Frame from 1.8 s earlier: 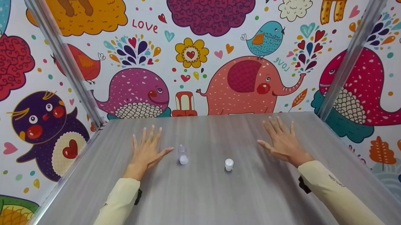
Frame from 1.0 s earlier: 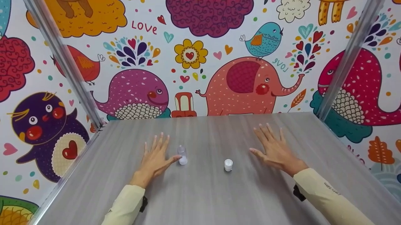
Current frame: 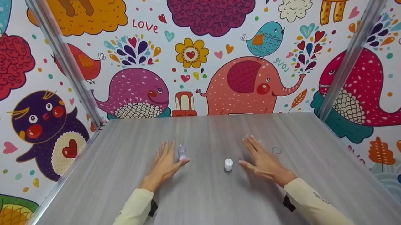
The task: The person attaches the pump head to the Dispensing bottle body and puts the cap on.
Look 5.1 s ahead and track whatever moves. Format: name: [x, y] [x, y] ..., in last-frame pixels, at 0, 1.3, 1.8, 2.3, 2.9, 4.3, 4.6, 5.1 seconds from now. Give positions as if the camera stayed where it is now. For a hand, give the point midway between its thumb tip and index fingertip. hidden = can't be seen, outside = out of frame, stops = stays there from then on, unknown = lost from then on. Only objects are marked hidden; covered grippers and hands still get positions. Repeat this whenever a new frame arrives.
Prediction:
white pump head: [229, 164] [229, 164] [229, 164] [229, 164] [228, 163] [228, 163] [228, 160] [223, 156]
right hand: [241, 154] [232, 158] [229, 163] [227, 166] [228, 167] [227, 167] [227, 164] [223, 160]

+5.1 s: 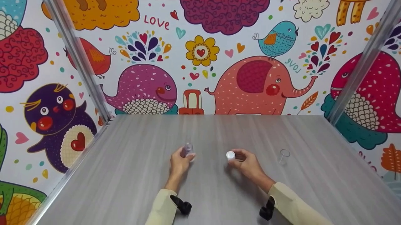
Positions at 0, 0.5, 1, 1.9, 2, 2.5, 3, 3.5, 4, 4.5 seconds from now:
white pump head: [231, 156] [228, 152] [223, 151] [213, 148] [213, 148] [211, 145] [205, 143] [204, 141] [201, 140] [198, 141]
right hand: [230, 160] [227, 157] [222, 156] [211, 153] [211, 152] [209, 149] [204, 148] [202, 145] [199, 144] [196, 144]

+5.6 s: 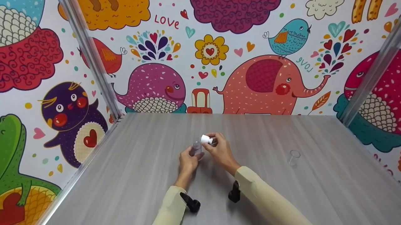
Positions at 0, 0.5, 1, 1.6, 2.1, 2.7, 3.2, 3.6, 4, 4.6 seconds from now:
white pump head: [206, 139] [205, 139] [204, 138] [202, 135] [198, 136] [197, 138] stops
right hand: [204, 143] [203, 142] [202, 140] [201, 138] [197, 139] [196, 140] [195, 142] [196, 142] [196, 144] [195, 145]

